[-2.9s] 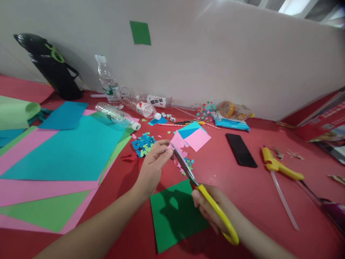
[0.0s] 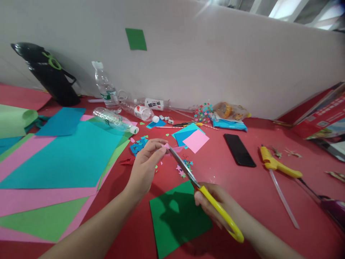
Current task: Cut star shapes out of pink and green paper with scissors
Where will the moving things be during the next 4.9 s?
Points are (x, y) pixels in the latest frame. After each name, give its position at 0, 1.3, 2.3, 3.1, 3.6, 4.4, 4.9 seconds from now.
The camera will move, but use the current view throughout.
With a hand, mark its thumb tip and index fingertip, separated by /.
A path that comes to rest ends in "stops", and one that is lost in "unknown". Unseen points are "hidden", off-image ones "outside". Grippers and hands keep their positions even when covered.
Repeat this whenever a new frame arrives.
right hand: (195, 191)/(204, 204) (191, 192)/(204, 206) (196, 190)/(203, 206) (195, 192)/(198, 207) (196, 193)/(200, 211) (191, 194)/(198, 210) (192, 192)/(191, 213)

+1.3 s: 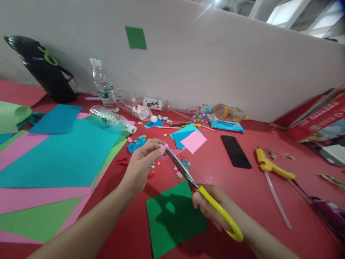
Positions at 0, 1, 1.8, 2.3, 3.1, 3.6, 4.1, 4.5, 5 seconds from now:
yellow-handled scissors: (199, 189) (199, 190) (199, 190) (198, 192) (198, 192) (193, 195) stops
right hand: (188, 193)/(200, 206) (193, 190)/(200, 206) (192, 192)/(194, 208) (193, 194)/(196, 211) (188, 195)/(194, 210) (189, 193)/(187, 214) (187, 194)/(188, 214) (186, 193)/(188, 213) (182, 194)/(192, 213)

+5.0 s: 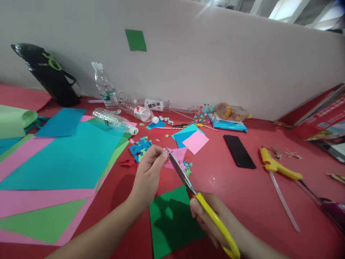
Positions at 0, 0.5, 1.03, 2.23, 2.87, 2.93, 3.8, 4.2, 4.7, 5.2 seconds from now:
yellow-handled scissors: (197, 196) (205, 179) (218, 161) hidden (214, 159) (214, 159) (230, 153) (252, 145) (249, 147) (250, 147)
pink paper piece with cutouts: (176, 156) (177, 162) (200, 181) hidden (200, 182) (199, 183) (213, 174) (227, 157) (224, 155) (217, 146)
dark green paper square: (177, 220) (177, 220) (177, 220) (177, 220) (177, 220) (177, 220) (177, 220) (182, 215) (198, 215) (198, 215)
small pile of paper stars: (185, 168) (185, 168) (185, 168) (185, 167) (187, 166) (187, 166) (199, 163) (200, 167) stops
left hand: (166, 152)/(165, 159) (172, 157)/(168, 157) (183, 165)/(183, 170) (181, 172)/(183, 156) (184, 170)/(194, 161) (185, 170)/(195, 162) (199, 166)/(206, 158) (191, 200)/(195, 171) (188, 172)/(191, 163) (217, 145)/(210, 139)
right hand: (185, 196)/(195, 215) (194, 178)/(199, 191) (205, 169)/(210, 176) unknown

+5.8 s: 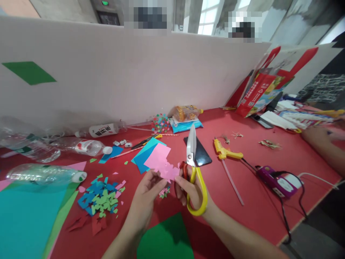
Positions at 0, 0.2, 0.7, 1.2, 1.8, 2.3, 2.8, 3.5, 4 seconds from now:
yellow-handled scissors: (192, 170) (191, 170) (193, 167) (188, 168) (180, 186) (174, 194) stops
pink paper piece with cutouts: (168, 172) (167, 172) (170, 170) (168, 173) (129, 152) (128, 158) (131, 159) stops
left hand: (169, 177)/(165, 173) (171, 181)/(167, 180) (167, 177)/(163, 178) (172, 179)/(170, 183) (138, 157)/(134, 161) (139, 161)/(139, 165) (140, 162)/(140, 165) (139, 162)/(138, 166) (139, 164)/(141, 169)
right hand: (172, 174)/(178, 185) (170, 176)/(177, 186) (176, 174)/(183, 184) (172, 180)/(179, 188) (171, 200)/(176, 198) (165, 208)/(175, 205) (165, 199)/(176, 204) (167, 198)/(179, 204) (168, 201)/(176, 207)

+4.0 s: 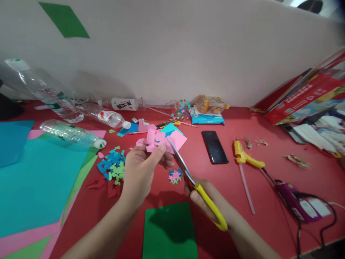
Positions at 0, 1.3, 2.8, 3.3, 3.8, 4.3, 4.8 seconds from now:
pink paper piece with cutouts: (156, 140) (154, 141) (151, 143) (151, 153) stops
left hand: (164, 145)/(166, 151) (163, 145)/(165, 153) (164, 147)/(162, 152) (165, 148)/(168, 156) stops

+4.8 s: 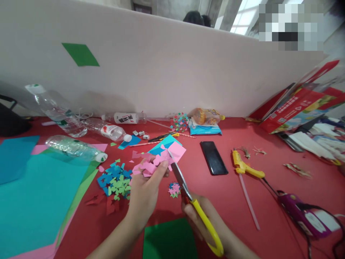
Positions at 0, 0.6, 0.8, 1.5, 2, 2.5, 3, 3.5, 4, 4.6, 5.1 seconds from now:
yellow-handled scissors: (192, 201) (194, 198) (194, 199) (193, 204) (192, 205) (192, 203) (186, 196) (190, 188) stops
pink paper piece with cutouts: (151, 165) (157, 154) (156, 151) (162, 146) (162, 148) (162, 147) (148, 141) (151, 137) (154, 139) stops
left hand: (165, 160)/(165, 170) (168, 161)/(169, 165) (165, 157)/(162, 163) (159, 153)/(158, 159) (158, 155)/(157, 164) (159, 155)/(158, 165) (147, 149)/(146, 158) (150, 146)/(147, 157) (154, 148)/(151, 157) stops
right hand: (183, 203)/(190, 215) (185, 200)/(190, 212) (183, 202)/(189, 212) (184, 206)/(191, 217) (185, 208)/(189, 218) (185, 205)/(190, 218) (178, 202)/(185, 213) (184, 193)/(189, 204) (181, 191)/(186, 201) (182, 191)/(192, 201) (182, 189)/(192, 201)

